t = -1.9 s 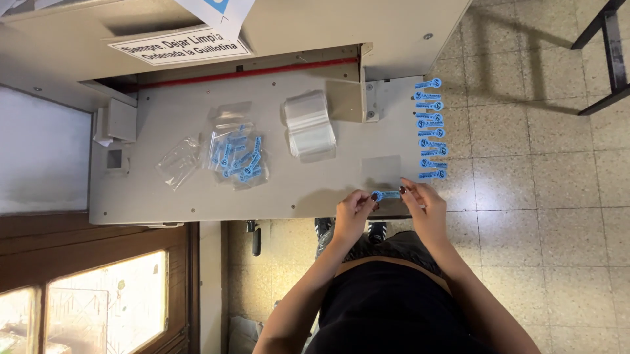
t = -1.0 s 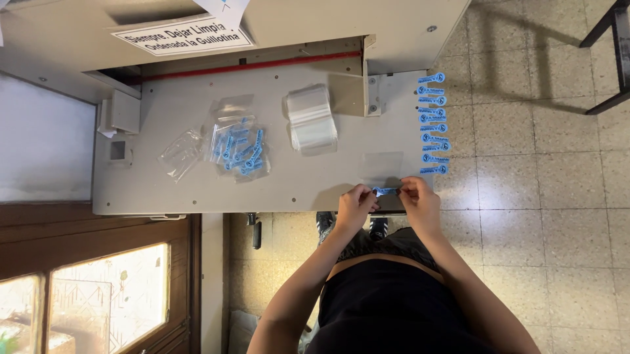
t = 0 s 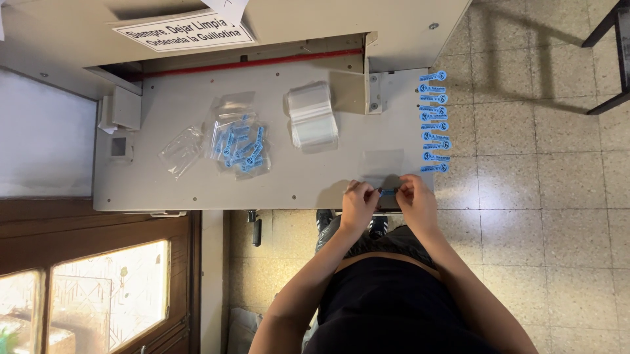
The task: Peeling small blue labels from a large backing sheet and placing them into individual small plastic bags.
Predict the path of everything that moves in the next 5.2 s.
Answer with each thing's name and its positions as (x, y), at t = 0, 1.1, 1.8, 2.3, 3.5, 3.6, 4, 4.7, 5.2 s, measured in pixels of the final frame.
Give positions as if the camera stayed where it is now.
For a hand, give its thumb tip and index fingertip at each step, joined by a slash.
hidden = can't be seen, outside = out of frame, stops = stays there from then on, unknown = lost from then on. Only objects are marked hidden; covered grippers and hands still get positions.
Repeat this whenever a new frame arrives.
small blue label: (388, 191) (387, 191) (388, 191) (388, 191) (378, 200) (347, 188) (216, 137) hidden hidden
small clear plastic bag: (384, 170) (383, 170) (384, 171) (384, 170) (383, 180) (374, 179) (222, 125) hidden hidden
small blue label: (434, 168) (434, 168) (434, 168) (434, 168) (434, 168) (431, 167) (389, 129) (346, 117) (380, 149)
left hand: (376, 192)/(371, 198) (377, 192)/(371, 199) (378, 192)/(372, 199) (377, 192)/(371, 199) (380, 209)/(387, 206) (370, 202)/(374, 199) (218, 147)/(216, 147) (277, 158)/(280, 144) (312, 175)/(319, 151)
right hand: (399, 191)/(400, 179) (400, 192)/(400, 183) (400, 192)/(400, 183) (401, 192)/(400, 184) (433, 170)/(445, 168) (433, 168)/(443, 172) (373, 163)/(390, 141) (323, 142)/(355, 126) (358, 170)/(388, 157)

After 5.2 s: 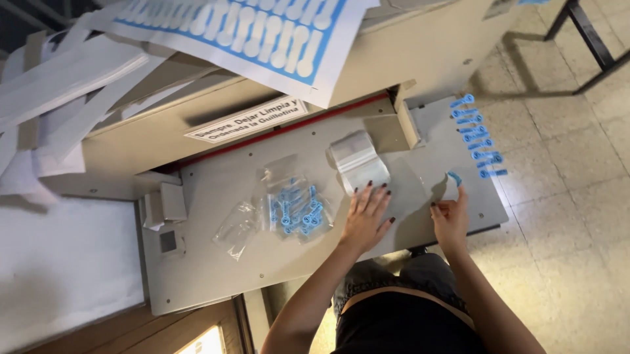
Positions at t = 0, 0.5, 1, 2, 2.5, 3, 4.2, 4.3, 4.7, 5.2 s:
small blue label: (454, 178) (503, 191) (497, 198) (485, 216) (507, 214) (523, 215) outside outside outside outside
small blue label: outside outside outside outside outside outside outside outside outside (458, 166)
small clear plastic bag: (409, 187) (437, 194) (446, 201) stops
left hand: (393, 220)/(390, 195) (441, 229)/(438, 200) (461, 221)/(459, 216) (491, 215)/(496, 220) (516, 224)/(514, 220) (514, 219)/(516, 221) (375, 226)/(379, 214) (372, 223)/(376, 210) (377, 227)/(382, 215) (429, 220)/(430, 207)
right hand: (435, 204)/(460, 184) (475, 223)/(504, 200) (497, 229)/(499, 207) (519, 223)/(504, 215) (518, 224)/(500, 227) (529, 219)/(525, 206) outside outside outside (486, 189)/(462, 187)

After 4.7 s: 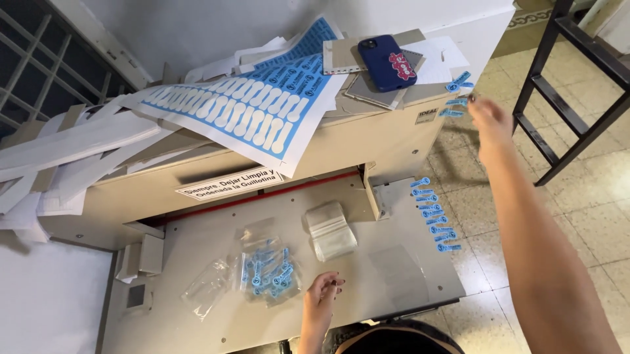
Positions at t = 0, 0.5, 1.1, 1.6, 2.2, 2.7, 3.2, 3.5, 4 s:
small blue label: (458, 101) (405, 235) (417, 309) (413, 295) stops
left hand: (332, 287)/(337, 276) (374, 281)/(377, 270) (412, 309)/(415, 308) (408, 300)/(401, 307) (409, 300)/(404, 307) (409, 300)/(404, 307) (409, 300)/(403, 304) (409, 297)/(397, 299) (408, 300)/(397, 301)
right hand: (470, 100)/(471, 102) (422, 255)/(407, 253) (426, 306)/(423, 300) (424, 294)/(428, 295) (425, 295)/(427, 296) (423, 295)/(426, 295) (423, 296)/(427, 297) (423, 295)/(428, 297) (421, 295)/(432, 303)

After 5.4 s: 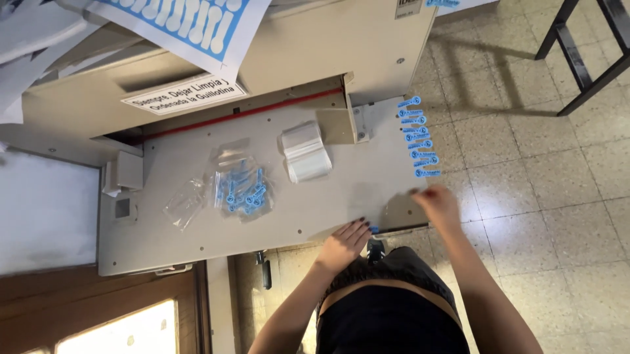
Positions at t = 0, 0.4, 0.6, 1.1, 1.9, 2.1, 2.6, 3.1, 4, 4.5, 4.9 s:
small blue label: (372, 229) (236, 191) (242, 194) hidden hidden hidden hidden hidden hidden hidden hidden
small clear plastic bag: (370, 205) (254, 176) (230, 178) hidden hidden hidden hidden hidden hidden hidden hidden
small blue label: (427, 173) (436, 173) (357, 151) (324, 125) (373, 144) (384, 147) (409, 163) (408, 170) (379, 215) stops
small clear plastic bag: hidden hidden hidden (311, 152) (336, 175) (351, 192) (362, 190) (364, 191) (371, 192) stops
left hand: (364, 235)/(370, 231) (243, 200)/(242, 195) (240, 201)/(240, 203) (250, 206)/(246, 203) (301, 186)/(297, 163) (304, 189)/(301, 165) (360, 218)/(364, 193) (362, 221)/(368, 195) (370, 216)/(370, 219) stops
right hand: (409, 194)/(422, 199) (437, 172)/(440, 174) (348, 180)/(366, 159) (308, 156)/(330, 133) (352, 176)/(373, 150) (368, 188)/(389, 161) (393, 208)/(411, 175) (395, 217)/(413, 181) (392, 213)/(389, 214) stops

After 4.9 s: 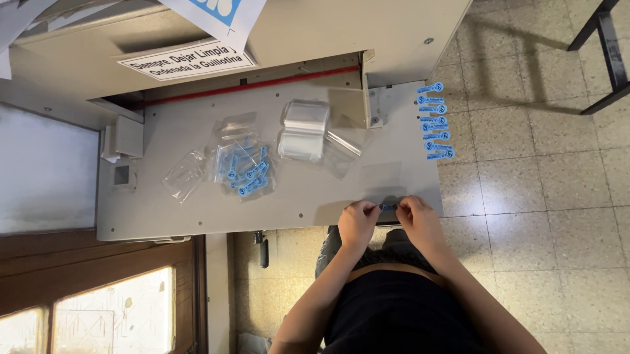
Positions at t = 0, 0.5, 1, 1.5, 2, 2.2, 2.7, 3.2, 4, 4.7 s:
small blue label: (388, 207) (388, 206) (389, 205) (390, 207) (363, 213) (240, 182) hidden hidden hidden hidden
small clear plastic bag: (382, 183) (382, 182) (382, 182) (383, 184) (352, 196) (231, 163) hidden hidden hidden hidden
small blue label: (441, 154) (441, 154) (441, 154) (441, 154) (441, 154) (441, 154) (444, 161) (480, 185) (438, 171) (454, 168)
small clear plastic bag: (341, 153) (341, 153) (341, 153) (341, 153) (341, 153) (341, 153) (341, 153) (344, 145) (388, 177) (358, 194)
small clear plastic bag: hidden hidden hidden hidden hidden hidden hidden hidden (399, 177) (403, 190)
left hand: (377, 209)/(375, 211) (379, 209)/(375, 211) (383, 208)/(374, 211) (377, 207)/(361, 202) (349, 213)/(356, 214) (256, 182)/(256, 181) (302, 192)/(295, 169) (351, 156)/(351, 146) (394, 209)/(389, 210) (367, 218)/(369, 216)
right hand: (400, 208)/(401, 207) (400, 207)/(402, 209) (400, 206)/(402, 209) (405, 203)/(419, 210) (465, 162)/(465, 168) (449, 160)/(458, 166) (445, 159)/(449, 164) (476, 196)/(483, 188) (420, 192)/(447, 175) (426, 197)/(462, 177)

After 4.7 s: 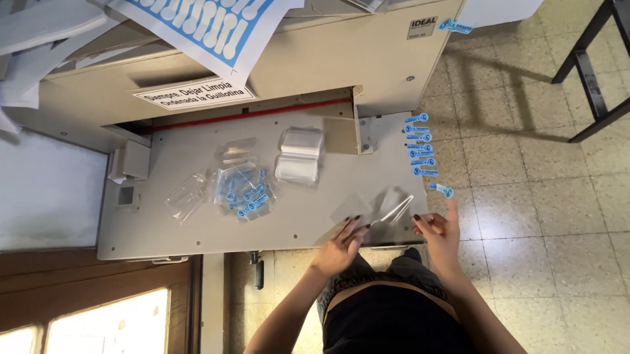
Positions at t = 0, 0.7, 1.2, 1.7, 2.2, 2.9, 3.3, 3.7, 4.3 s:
small blue label: (442, 189) (442, 181) (448, 185) (443, 191) (387, 182) (377, 205) (361, 231) (358, 230) (355, 228)
small clear plastic bag: (351, 213) (354, 206) (341, 201) (353, 203) (348, 198) (344, 204) stops
small clear plastic bag: (394, 209) (381, 188) (381, 188) (381, 188) (381, 185) (386, 196) stops
left hand: (359, 236)/(361, 234) (357, 232)/(359, 231) (345, 218)/(350, 216) (356, 230)/(358, 228) (361, 225)/(362, 202) (351, 213)/(349, 202) (358, 232)/(356, 217) (346, 228)/(348, 225) (343, 231)/(342, 228)
right hand: (416, 216)/(449, 197) (411, 201)/(449, 191) (418, 204)/(455, 191) (415, 214)/(450, 197) (385, 211)/(385, 187) (384, 222)/(380, 205) (360, 238)/(358, 234) (359, 233)/(361, 229) (365, 231)/(363, 219)

